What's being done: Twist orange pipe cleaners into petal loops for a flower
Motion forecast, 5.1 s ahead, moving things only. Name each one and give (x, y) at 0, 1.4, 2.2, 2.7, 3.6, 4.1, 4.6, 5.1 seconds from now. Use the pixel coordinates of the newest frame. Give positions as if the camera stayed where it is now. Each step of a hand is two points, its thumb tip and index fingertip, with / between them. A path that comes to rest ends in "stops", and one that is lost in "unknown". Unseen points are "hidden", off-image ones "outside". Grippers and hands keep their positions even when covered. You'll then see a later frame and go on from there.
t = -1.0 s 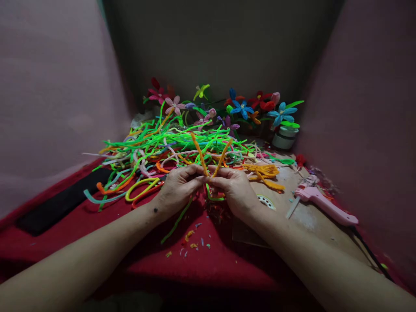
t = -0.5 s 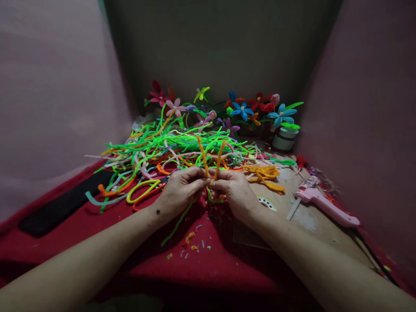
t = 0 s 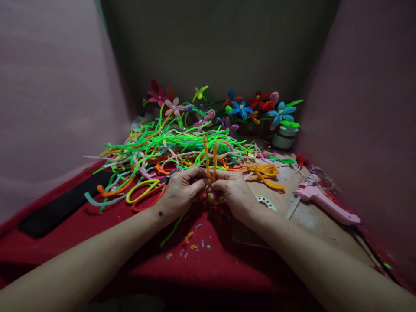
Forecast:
orange pipe cleaner: (211, 172) (201, 169) (199, 170) (199, 170) (197, 171) (196, 170) (198, 171) (200, 172)
left hand: (213, 182)/(213, 182) (207, 173)/(204, 174) (206, 172)/(206, 177) (207, 173)/(205, 178) (205, 172)/(198, 182) (204, 172)/(196, 183) (208, 172)/(196, 186) (206, 175)/(201, 179)
right hand: (214, 191)/(201, 183) (206, 181)/(206, 180) (203, 180)/(207, 186) (203, 183)/(207, 179) (201, 184)/(204, 189) (200, 185)/(203, 189) (202, 184)/(208, 194) (201, 184)/(207, 192)

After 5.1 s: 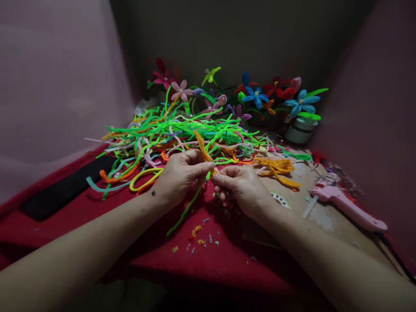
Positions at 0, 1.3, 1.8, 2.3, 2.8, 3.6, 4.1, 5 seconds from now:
orange pipe cleaner: (211, 162) (209, 166) (211, 167) (211, 166) (212, 167) (213, 164) (216, 169) (225, 154)
left hand: (217, 166)/(211, 170) (216, 165)/(206, 169) (216, 165)/(211, 169) (215, 164)/(210, 167) (215, 168)/(213, 169) (212, 175)/(206, 181) (222, 164)/(218, 168) (225, 159)/(219, 165)
right hand: (211, 176)/(218, 185) (209, 175)/(209, 183) (212, 176)/(210, 182) (210, 175)/(212, 184) (214, 175)/(212, 181) (215, 179)/(218, 189) (223, 167)/(222, 177) (220, 164)/(221, 172)

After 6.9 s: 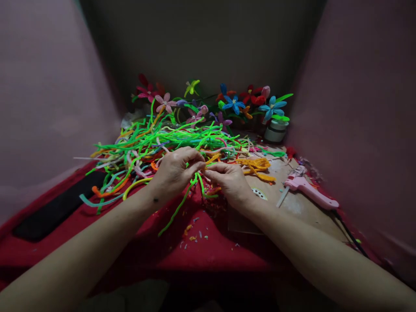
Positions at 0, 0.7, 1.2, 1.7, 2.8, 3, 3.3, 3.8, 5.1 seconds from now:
orange pipe cleaner: (209, 162) (205, 162) (203, 172) (204, 172) (202, 172) (203, 175) (202, 173) (200, 182) (196, 159)
left hand: (206, 164)/(205, 167) (203, 166)/(203, 168) (204, 174)/(203, 177) (203, 172)/(202, 172) (205, 174)/(200, 177) (204, 176)/(201, 179) (203, 172)/(199, 176) (199, 173)/(197, 176) unknown
right hand: (205, 171)/(204, 177) (203, 174)/(203, 174) (202, 182)/(202, 183) (200, 184)/(203, 180) (205, 176)/(205, 178) (205, 174)/(207, 178) (206, 175)/(204, 179) (201, 180)/(200, 183) (202, 168)/(199, 170)

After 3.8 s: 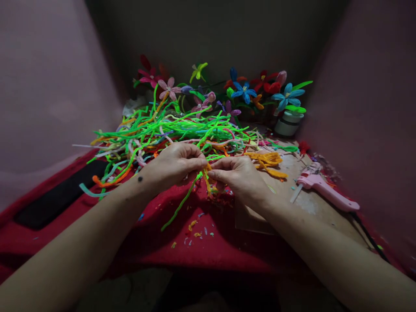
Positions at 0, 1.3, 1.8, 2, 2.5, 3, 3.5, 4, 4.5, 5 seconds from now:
orange pipe cleaner: (207, 175) (203, 150) (204, 155) (203, 161) (205, 163) (205, 167) (203, 176) (206, 176) (205, 174) (204, 181)
right hand: (208, 173)/(207, 176) (209, 160)/(205, 162) (198, 160)/(205, 173) (201, 167)/(208, 177) (201, 170)/(206, 179) (200, 176)/(202, 183) (204, 168)/(202, 175) (200, 174)/(202, 177) (201, 169)/(199, 177) (198, 176)/(196, 183)

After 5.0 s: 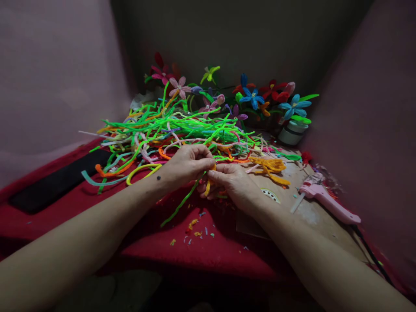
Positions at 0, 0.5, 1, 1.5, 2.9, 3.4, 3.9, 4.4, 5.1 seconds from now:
orange pipe cleaner: (210, 179) (207, 186) (226, 160) (221, 162) (215, 168) (219, 169) (220, 167) (216, 167) (217, 163)
left hand: (217, 164)/(213, 165) (212, 168)/(207, 174) (219, 167)/(223, 170) (220, 166)/(223, 169) (210, 173)/(210, 176) (211, 176)/(211, 179) (210, 177)/(211, 180) (216, 170)/(219, 167) (221, 174)/(214, 169)
right hand: (204, 173)/(201, 181) (202, 178)/(202, 188) (222, 157)/(222, 163) (218, 164)/(221, 166) (215, 173)/(216, 180) (217, 174)/(215, 182) (217, 171)/(216, 179) (217, 170)/(218, 173) (215, 166)/(215, 173)

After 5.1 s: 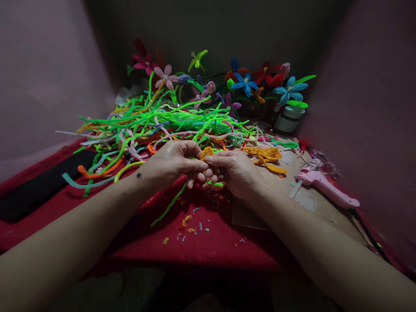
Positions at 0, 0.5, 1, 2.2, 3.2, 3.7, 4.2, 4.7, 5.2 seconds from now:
orange pipe cleaner: (207, 155) (202, 155) (211, 156) (209, 139) (211, 142) (210, 143) (211, 144) (214, 153) (214, 145)
left hand: (211, 167)/(204, 162) (204, 169)/(202, 162) (211, 169)/(211, 162) (206, 150)/(206, 151) (210, 156)/(209, 156) (208, 152)/(208, 152) (212, 155)/(209, 154) (214, 163)/(212, 162) (210, 156)/(204, 144)
right hand: (205, 159)/(206, 166) (202, 155)/(203, 155) (212, 144)/(216, 147) (208, 148)/(214, 152) (209, 149)/(212, 153) (209, 148)/(207, 155) (209, 149)/(209, 159) (215, 140)/(215, 149) (211, 143)/(210, 151)

